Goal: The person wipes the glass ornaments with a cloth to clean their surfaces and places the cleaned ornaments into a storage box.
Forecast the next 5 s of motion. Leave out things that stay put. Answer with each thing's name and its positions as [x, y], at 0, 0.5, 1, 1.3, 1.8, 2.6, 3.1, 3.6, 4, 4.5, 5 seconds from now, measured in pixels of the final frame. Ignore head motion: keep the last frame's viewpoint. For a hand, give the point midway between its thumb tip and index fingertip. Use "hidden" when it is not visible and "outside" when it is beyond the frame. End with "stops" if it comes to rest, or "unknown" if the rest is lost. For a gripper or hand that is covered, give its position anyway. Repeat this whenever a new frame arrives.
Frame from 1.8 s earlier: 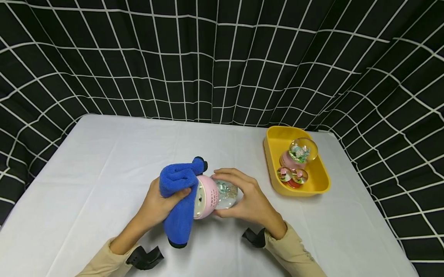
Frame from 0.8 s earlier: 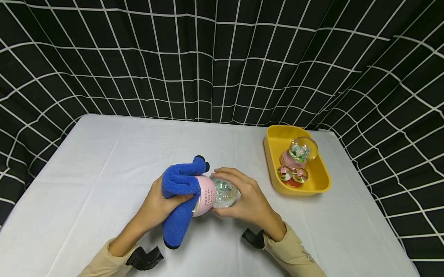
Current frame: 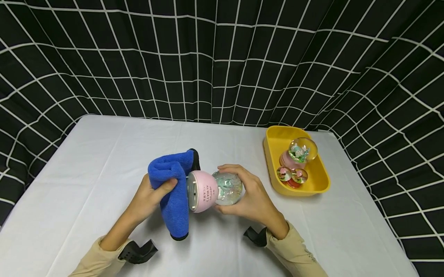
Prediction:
blue cleaning cloth: [173, 189] [179, 192] [189, 196] [183, 195] [180, 193] [184, 203] [185, 205] [178, 206] [180, 210] [172, 208] [173, 209]
snow globe with pink base: [214, 190] [215, 190] [217, 190] [215, 191] [214, 191] [214, 201] [215, 201] [209, 211] [211, 210] [208, 211] [210, 203]
left hand: [182, 179] [192, 184] [203, 182] [194, 177] [191, 178] [200, 184] [203, 191] [197, 189] [200, 200] [191, 192] [192, 197]
right hand: [222, 190] [221, 188] [220, 188] [220, 190] [219, 190] [214, 200] [215, 200] [214, 210] [216, 210] [215, 211] [217, 202]

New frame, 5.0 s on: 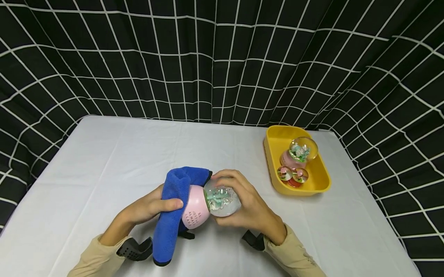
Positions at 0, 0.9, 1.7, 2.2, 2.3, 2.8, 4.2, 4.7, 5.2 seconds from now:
blue cleaning cloth: [173, 209] [181, 198] [189, 200] [182, 206] [180, 207] [173, 210] hidden [183, 212] [182, 203]
snow globe with pink base: [210, 202] [214, 190] [216, 193] [211, 203] [211, 203] [206, 207] [215, 196] [235, 167] [262, 142]
left hand: [192, 197] [199, 185] [205, 192] [201, 194] [201, 192] [192, 194] unknown
right hand: [218, 202] [220, 185] [219, 195] [214, 202] [214, 202] [214, 207] [230, 198] [246, 172] [272, 140]

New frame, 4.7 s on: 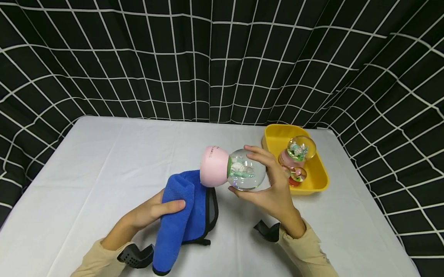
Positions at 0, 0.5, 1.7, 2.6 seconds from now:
blue cleaning cloth: [180, 214] [179, 204] [177, 199] [188, 201]
snow globe with pink base: [232, 168] [260, 142] [283, 130] [277, 138]
left hand: [190, 203] [195, 190] [194, 189] [203, 191]
right hand: [244, 172] [270, 140] [290, 122] [280, 133]

